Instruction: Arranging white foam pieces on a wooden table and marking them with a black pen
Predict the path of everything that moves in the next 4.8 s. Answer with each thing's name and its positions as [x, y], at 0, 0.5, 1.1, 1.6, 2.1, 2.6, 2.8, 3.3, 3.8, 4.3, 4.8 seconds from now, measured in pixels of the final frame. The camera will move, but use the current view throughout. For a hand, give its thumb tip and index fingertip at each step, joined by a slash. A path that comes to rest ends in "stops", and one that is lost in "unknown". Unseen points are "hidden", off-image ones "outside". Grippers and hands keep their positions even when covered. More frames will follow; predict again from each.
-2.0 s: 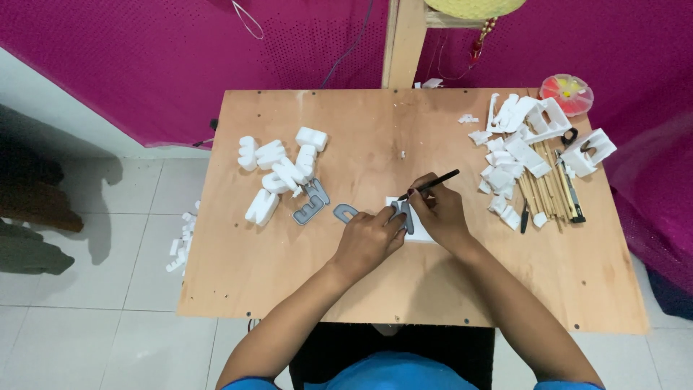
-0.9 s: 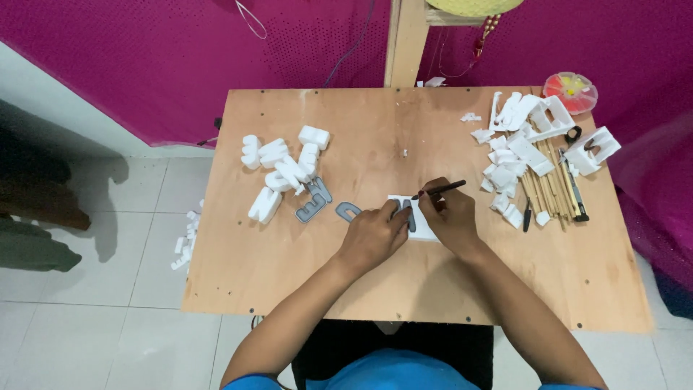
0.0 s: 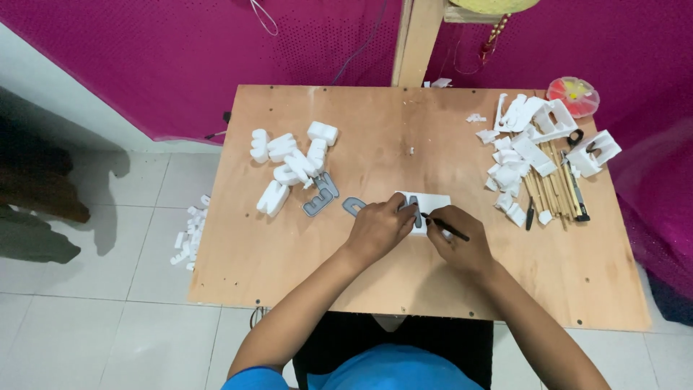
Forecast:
black pen: [445, 226] [460, 222] [448, 232] [451, 235] [459, 229] [460, 226] [452, 232] [447, 238] [450, 239] [443, 235] [440, 241]
left hand: [412, 218]/[412, 212] [409, 219]/[413, 213] [406, 218]/[413, 211] [406, 217]/[413, 210] [406, 218]/[413, 211] [403, 219]/[414, 209] [402, 221]/[414, 208] [401, 222]/[414, 209] [401, 222]/[414, 209] [397, 225]/[415, 209] [397, 226]/[414, 210]
right hand: [430, 220]/[430, 219] [441, 216]/[438, 219] [429, 223]/[429, 224] [429, 227]/[430, 228] [436, 225]/[436, 229] [438, 220]/[435, 223] [431, 223]/[429, 227] [427, 226]/[428, 230] [427, 231]/[427, 234] [420, 223]/[422, 229] [417, 228]/[419, 232]

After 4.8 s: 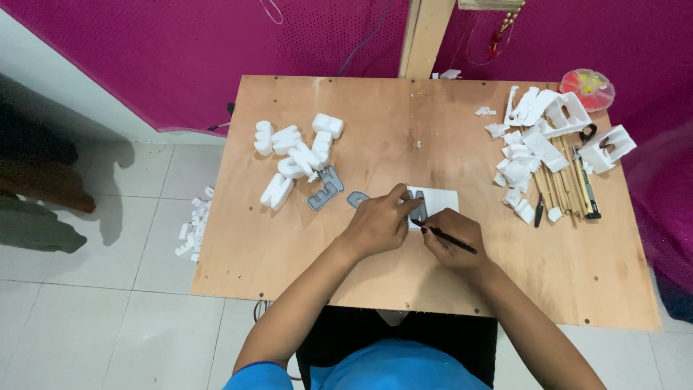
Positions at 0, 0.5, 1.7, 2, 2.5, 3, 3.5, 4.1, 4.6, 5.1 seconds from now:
black pen: [445, 236] [455, 229] [439, 241] [437, 246] [450, 200] [451, 203] [440, 197] stops
left hand: [401, 221]/[419, 204] [400, 222]/[419, 204] [396, 224]/[419, 206] [396, 223]/[418, 204] [398, 227]/[416, 182] [398, 227]/[411, 191] [400, 227]/[405, 199] stops
right hand: [421, 223]/[423, 228] [429, 225]/[432, 226] [419, 224]/[423, 232] [417, 229]/[419, 236] [425, 203]/[426, 203] [429, 202]/[429, 200] [422, 202]/[420, 204] [418, 203]/[417, 206] [420, 203]/[419, 207] [423, 199]/[421, 200]

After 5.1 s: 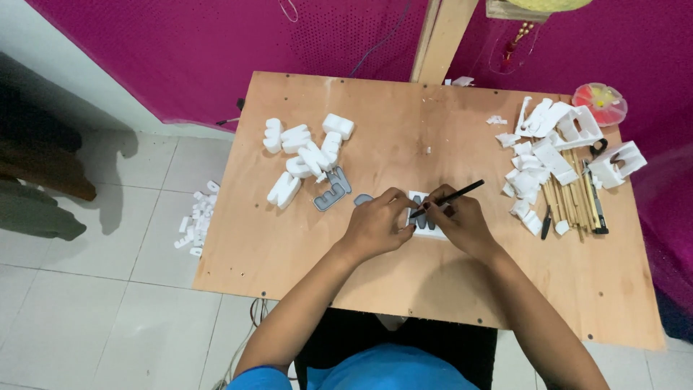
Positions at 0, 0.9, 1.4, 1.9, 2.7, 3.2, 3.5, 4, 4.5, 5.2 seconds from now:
black pen: [447, 198] [453, 194] [454, 190] [454, 192] [501, 188] [478, 198] [488, 200] [497, 196] stops
gray letter W template: [422, 212] [423, 213] [423, 213] [423, 213] [414, 213] [365, 200] hidden hidden hidden hidden
white foam block: [434, 217] [434, 217] [434, 217] [434, 217] [434, 217] [434, 217] [433, 220] [430, 187] [430, 177] [433, 170]
left hand: [410, 230]/[413, 208] [410, 229]/[403, 206] [410, 231]/[404, 215] [410, 231]/[407, 216] [415, 228]/[418, 194] [374, 204]/[378, 180] [416, 250]/[418, 193] [409, 213]/[410, 166] [411, 201]/[410, 151] [412, 192]/[407, 147]
right hand: [430, 204]/[428, 206] [432, 197]/[431, 198] [433, 194]/[431, 197] [432, 194]/[432, 196] [481, 176]/[471, 173] [486, 208]/[472, 185] [492, 222]/[485, 185] [431, 206]/[454, 158] [435, 207]/[440, 161] [442, 199]/[444, 156]

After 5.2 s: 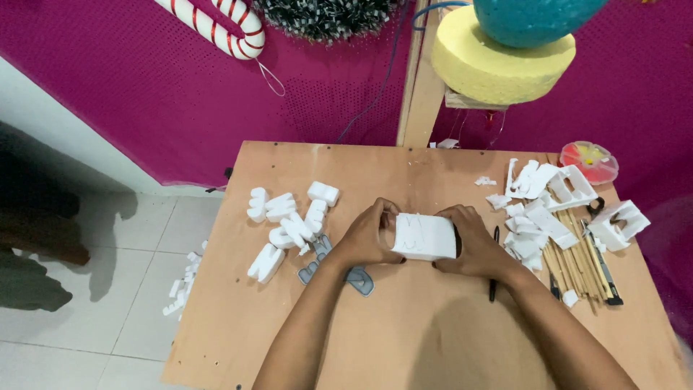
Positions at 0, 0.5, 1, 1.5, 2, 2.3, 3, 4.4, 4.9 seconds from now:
white foam block: [424, 236] [423, 232] [422, 229] [423, 226] [424, 224] [425, 222] [423, 219] [422, 213] [422, 213]
left hand: [403, 262]/[396, 215] [402, 257]/[393, 215] [403, 253]/[392, 215] [405, 250]/[393, 214] [405, 247]/[394, 210] [405, 245]/[394, 209] [405, 240]/[393, 208] [401, 235]/[392, 210] [401, 233]/[392, 210]
right hand: [435, 266]/[435, 222] [433, 262]/[434, 215] [434, 258]/[437, 209] [435, 256]/[439, 206] [436, 252]/[442, 202] [436, 251]/[443, 202] [435, 246]/[443, 202] [440, 239]/[442, 199] [440, 239]/[442, 201]

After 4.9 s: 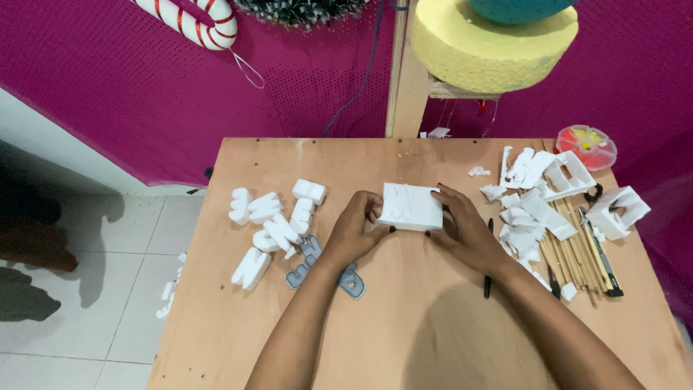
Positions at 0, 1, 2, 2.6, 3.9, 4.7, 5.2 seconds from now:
right hand: [431, 234]/[432, 194] [432, 231]/[431, 190] [429, 228]/[427, 185] [430, 227]/[428, 182] [435, 220]/[435, 178] [438, 218]/[438, 179] [438, 219]/[439, 183]

